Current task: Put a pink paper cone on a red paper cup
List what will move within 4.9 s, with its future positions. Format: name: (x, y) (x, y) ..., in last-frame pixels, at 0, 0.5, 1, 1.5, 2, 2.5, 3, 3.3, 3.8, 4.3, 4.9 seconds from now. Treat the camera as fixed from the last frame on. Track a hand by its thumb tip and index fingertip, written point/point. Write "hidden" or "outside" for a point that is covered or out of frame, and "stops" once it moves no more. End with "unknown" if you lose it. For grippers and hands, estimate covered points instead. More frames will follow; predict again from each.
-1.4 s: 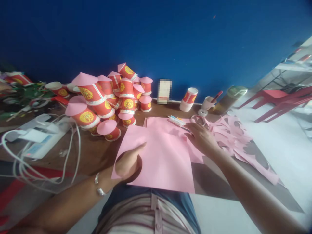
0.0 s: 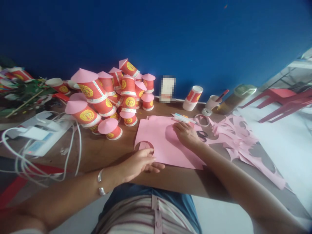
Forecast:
left hand: (159, 156)/(159, 152) (147, 157)/(148, 158) (145, 148)/(147, 148) (142, 142)/(143, 144) (132, 152)/(135, 151) (127, 157)/(130, 154) (130, 153)/(132, 150) (131, 151)/(135, 149) (132, 152)/(135, 150) (133, 152)/(136, 150) (136, 154)/(137, 148)
right hand: (176, 128)/(173, 129) (173, 134)/(170, 133) (180, 129)/(178, 127) (179, 129)/(179, 128) (182, 131)/(178, 126) (183, 139)/(183, 141) (203, 129)/(202, 127) (207, 118)/(207, 120) (202, 120)/(201, 121) unknown

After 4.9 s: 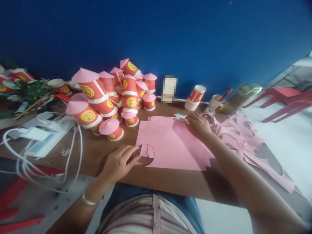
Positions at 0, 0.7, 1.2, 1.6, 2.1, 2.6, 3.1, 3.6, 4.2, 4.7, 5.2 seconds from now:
black-handled scissors: (204, 137) (204, 137) (204, 137) (204, 137) (204, 137) (203, 135) (202, 133) (205, 133) (208, 133) (195, 129) (204, 134)
short white stick-shaped tool: (180, 120) (180, 123) (181, 124) (185, 119) (177, 129) (179, 126) stops
left hand: (138, 156)/(139, 149) (143, 159)/(146, 156) (150, 162)/(151, 163) (156, 145)/(157, 146) (157, 155)/(155, 159) (153, 154)/(152, 159) stops
right hand: (187, 120)/(187, 122) (187, 124)/(188, 127) (190, 125)/(188, 126) (195, 118)/(195, 115) (182, 131)/(182, 131) (185, 129)/(184, 129) (202, 129)/(200, 129) unknown

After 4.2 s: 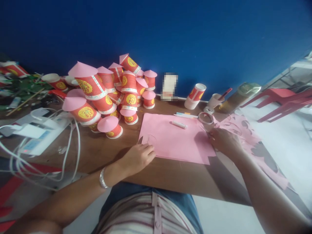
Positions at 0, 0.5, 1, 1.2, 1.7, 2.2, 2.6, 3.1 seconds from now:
black-handled scissors: (207, 132) (194, 127) (204, 132) stops
short white stick-shaped tool: (179, 124) (179, 124) (177, 124) (173, 128) (175, 127) (176, 127) stops
left hand: (150, 153)/(150, 158) (150, 154)/(150, 158) (150, 154)/(151, 157) (151, 154)/(151, 158) (150, 154)/(150, 158) (148, 154)/(150, 156) (144, 154)/(145, 158) (141, 156)/(142, 157)
right hand: (212, 135)/(211, 136) (193, 126)/(192, 126) (181, 128)/(177, 124) (179, 130)/(175, 129) (180, 131)/(177, 127) stops

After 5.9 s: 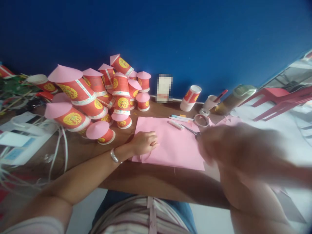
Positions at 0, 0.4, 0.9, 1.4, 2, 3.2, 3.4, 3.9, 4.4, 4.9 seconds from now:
tape roll ring: (201, 121) (201, 121) (201, 121) (199, 119) (160, 150) stops
left hand: (157, 143)/(149, 145) (157, 143)/(150, 145) (153, 138)/(147, 141) (152, 138)/(147, 141) (153, 132)/(147, 135) (160, 145)/(161, 136) (161, 163)/(168, 141) (159, 164)/(167, 144) (155, 163)/(165, 142) (151, 137)/(152, 132)
right hand: (237, 139)/(207, 152) (177, 123)/(180, 124) (174, 125)/(176, 126) (198, 119)/(197, 121) (171, 159)/(169, 163) (177, 141)/(174, 139) (178, 141)/(173, 138) (176, 141)/(173, 140) (166, 159)/(164, 140) (164, 164)/(160, 141)

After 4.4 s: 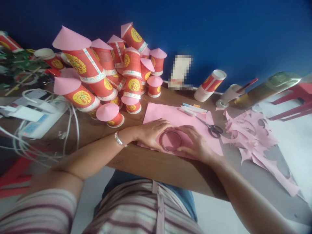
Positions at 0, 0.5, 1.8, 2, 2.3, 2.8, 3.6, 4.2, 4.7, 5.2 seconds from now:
left hand: (164, 151)/(176, 131) (161, 125)/(163, 119) (169, 138)/(173, 130) (171, 152)/(174, 136) (170, 150)/(171, 136) (171, 149)/(171, 135) (166, 150)/(172, 134) stops
right hand: (176, 149)/(176, 129) (173, 153)/(171, 130) (172, 152)/(175, 124) (172, 152)/(178, 122) (172, 151)/(179, 122) (180, 141)/(178, 124) (200, 117)/(198, 116) (202, 111)/(199, 110) stops

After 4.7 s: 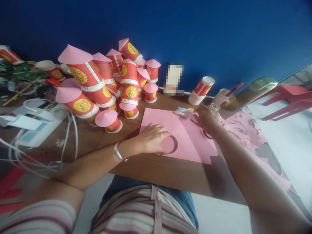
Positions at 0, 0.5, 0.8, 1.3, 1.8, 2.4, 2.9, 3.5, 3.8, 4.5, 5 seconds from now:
white pen with orange end: (187, 112) (187, 112) (188, 113) (183, 118) (168, 121) (165, 120) (167, 122) (176, 124) (182, 128) (186, 161) (170, 169)
right hand: (195, 114)/(193, 114) (196, 115)/(194, 113) (196, 114)/(195, 114) (191, 106)/(191, 112) (166, 112)/(170, 116) (160, 119)/(167, 122) (162, 119)/(169, 123) (175, 118)/(178, 123) (184, 122)/(186, 127) (189, 164)/(181, 161) (169, 177)/(164, 173)

